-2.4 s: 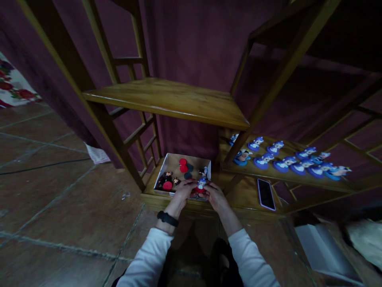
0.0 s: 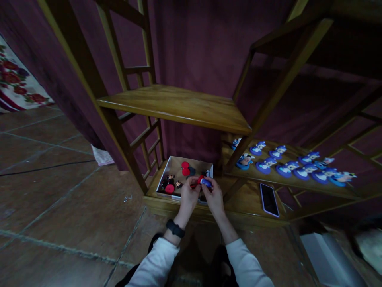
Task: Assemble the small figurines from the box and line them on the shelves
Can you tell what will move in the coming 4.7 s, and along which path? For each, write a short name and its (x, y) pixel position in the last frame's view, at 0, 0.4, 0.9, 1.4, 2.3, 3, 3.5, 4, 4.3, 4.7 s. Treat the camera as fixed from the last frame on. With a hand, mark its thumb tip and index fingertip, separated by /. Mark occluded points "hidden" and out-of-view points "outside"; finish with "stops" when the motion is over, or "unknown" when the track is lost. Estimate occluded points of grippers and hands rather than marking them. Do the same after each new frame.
blue and white figurine with red base: (205, 182) (205, 183) (205, 184) (196, 183) (206, 206) (215, 266) (217, 266) (220, 268) (220, 269) (213, 267)
left hand: (201, 185)/(199, 180) (200, 184)/(200, 180) (201, 185)/(200, 181) (194, 185)/(193, 183) (208, 218)/(208, 208) (212, 286)/(213, 265) outside/(215, 261) (211, 285)/(216, 258) (210, 286)/(216, 260) (213, 286)/(215, 261)
right hand: (203, 185)/(204, 179) (203, 186)/(204, 180) (203, 186)/(204, 180) (201, 191)/(203, 178) (206, 217)/(204, 205) outside/(213, 261) outside/(215, 255) outside/(216, 254) outside/(216, 255) outside/(215, 259)

